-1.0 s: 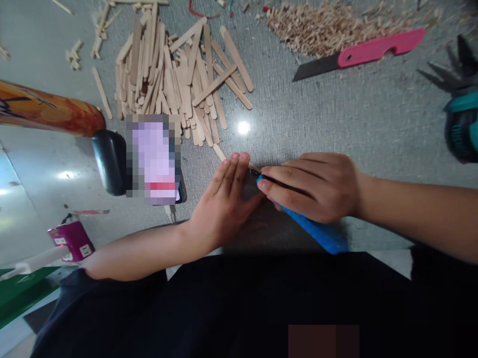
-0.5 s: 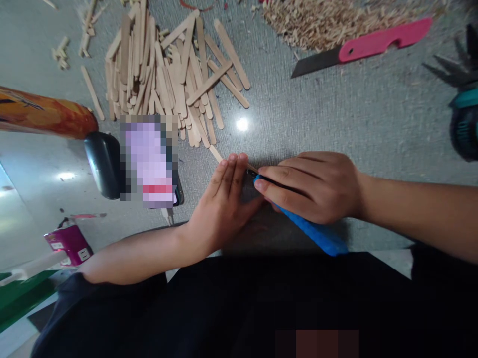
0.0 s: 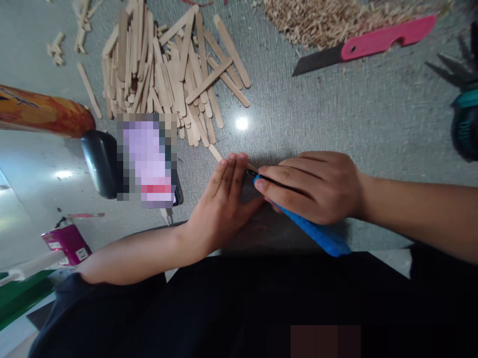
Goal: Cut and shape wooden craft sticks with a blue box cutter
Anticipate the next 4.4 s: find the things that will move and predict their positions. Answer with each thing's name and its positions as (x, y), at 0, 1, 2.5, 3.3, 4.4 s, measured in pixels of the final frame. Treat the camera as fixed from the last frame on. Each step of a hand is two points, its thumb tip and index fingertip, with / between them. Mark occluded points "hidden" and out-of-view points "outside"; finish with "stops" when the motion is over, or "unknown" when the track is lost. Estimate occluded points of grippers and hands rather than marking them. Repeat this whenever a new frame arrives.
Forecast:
left hand: (261, 219)/(268, 181) (264, 218)/(268, 180) (263, 216)/(266, 178) (264, 224)/(269, 177) (266, 228)/(268, 176)

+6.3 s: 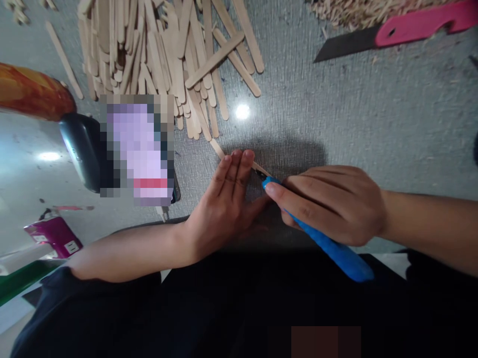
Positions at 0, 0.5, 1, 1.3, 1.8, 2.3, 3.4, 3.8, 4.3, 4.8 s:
blue box cutter: (312, 231) (307, 227) (306, 227) (306, 227) (305, 228) (307, 230) (309, 232) (313, 233) (316, 234) (321, 237)
left hand: (267, 226)/(275, 178) (268, 224)/(273, 179) (271, 226)/(273, 178) (271, 226)/(272, 179) (274, 229)/(270, 178) (274, 228)/(271, 176) (262, 210)/(270, 177) stops
right hand: (280, 202)/(267, 188) (277, 202)/(262, 190) (276, 201)/(264, 186) (275, 203)/(264, 188) (276, 204)/(262, 187) (278, 200)/(264, 186) (279, 201)/(266, 189) (282, 206)/(267, 191) (285, 207)/(271, 193) (288, 207)/(274, 192)

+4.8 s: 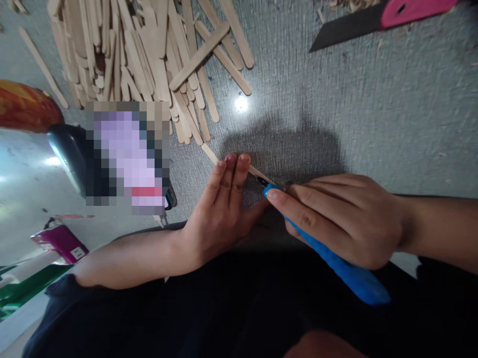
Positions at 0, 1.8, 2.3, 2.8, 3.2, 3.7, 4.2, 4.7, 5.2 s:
blue box cutter: (320, 245) hidden (366, 203) (341, 244) (389, 195) (376, 195) (371, 196) (363, 212) (357, 216)
wooden craft stick: (254, 171) (257, 174) (261, 193) (255, 186) (255, 188) (258, 182) (258, 181) (260, 201) (260, 201)
left hand: (263, 213)/(273, 182) (261, 217)/(284, 185) (267, 222)/(255, 197) (262, 200)/(257, 163) (251, 197)/(255, 179) (245, 193)/(258, 173) (249, 193)/(258, 175) (257, 207)/(277, 171) (258, 207)/(277, 171)

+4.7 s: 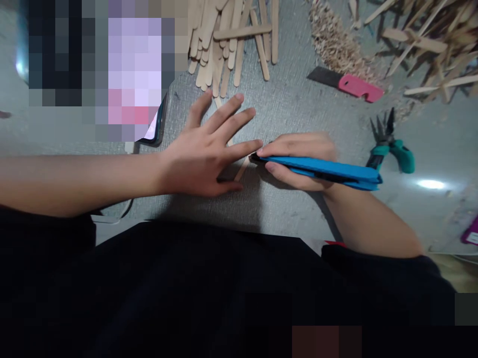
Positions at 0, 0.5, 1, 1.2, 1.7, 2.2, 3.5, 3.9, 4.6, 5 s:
blue box cutter: (317, 169) (315, 170) (316, 174) (318, 174) (319, 172) (319, 171) (321, 169) (318, 176) (316, 180) (292, 207)
right hand: (266, 168)/(255, 163) (267, 168)/(254, 163) (266, 168)/(254, 165) (268, 167)/(256, 163) (268, 169)/(257, 163) (266, 166)/(257, 161) (267, 165)/(257, 159) (265, 169)/(254, 163) (266, 170)/(253, 168) (256, 187)/(262, 185)

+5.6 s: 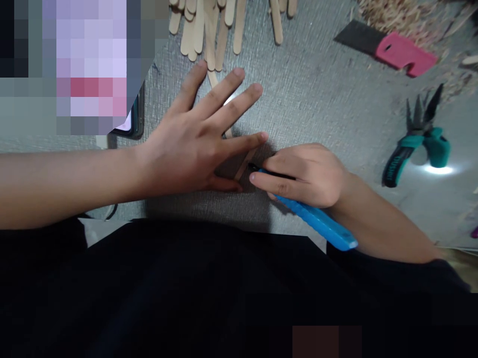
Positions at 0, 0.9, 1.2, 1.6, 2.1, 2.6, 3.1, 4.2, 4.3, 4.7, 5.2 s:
blue box cutter: (304, 211) (307, 208) (301, 212) (304, 219) (300, 213) (300, 212) (303, 212) (317, 219) (346, 207) (320, 130) (314, 147)
wooden craft stick: (247, 160) (247, 160) (247, 161) (247, 160) (247, 160) (247, 160) (248, 159) (247, 145) (245, 137) (244, 175) (239, 137)
left hand: (239, 185)/(266, 136) (238, 183)/(265, 135) (239, 182)/(266, 134) (239, 178)/(266, 135) (237, 194)/(266, 135) (236, 196)/(265, 135) (237, 192)/(264, 134) (235, 163)/(268, 117) (238, 162)/(258, 133) (250, 192)/(244, 188) (251, 158)/(246, 151)
right hand: (264, 187)/(252, 181) (265, 189)/(251, 181) (265, 188)/(253, 183) (271, 192)/(253, 189) (265, 189)/(250, 183) (264, 186)/(251, 182) (265, 186)/(251, 179) (272, 193)/(268, 176) (298, 172)/(293, 148) (278, 135)/(314, 72) (317, 135)/(314, 119)

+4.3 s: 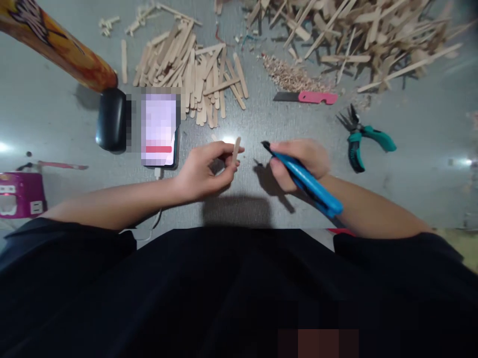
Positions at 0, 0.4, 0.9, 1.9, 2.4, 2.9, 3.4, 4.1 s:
blue box cutter: (302, 179) (277, 142) (273, 151) (249, 178) (256, 183) (268, 158) (284, 162) (281, 164)
wooden craft stick: (235, 154) (241, 178) (232, 155) (227, 144) (232, 148) (235, 159) (236, 161) (234, 164)
left hand: (235, 169)/(242, 151) (247, 188)/(244, 188) (239, 163)/(239, 163) (229, 149)/(227, 167) (231, 154)/(226, 171) (231, 166)/(218, 176) stops
right hand: (268, 166)/(261, 154) (253, 149)/(263, 117) (268, 144)/(270, 138) (228, 147)/(233, 163) (231, 157)/(238, 168) (246, 155)/(249, 152) (246, 167)/(254, 169) (246, 168)/(253, 172)

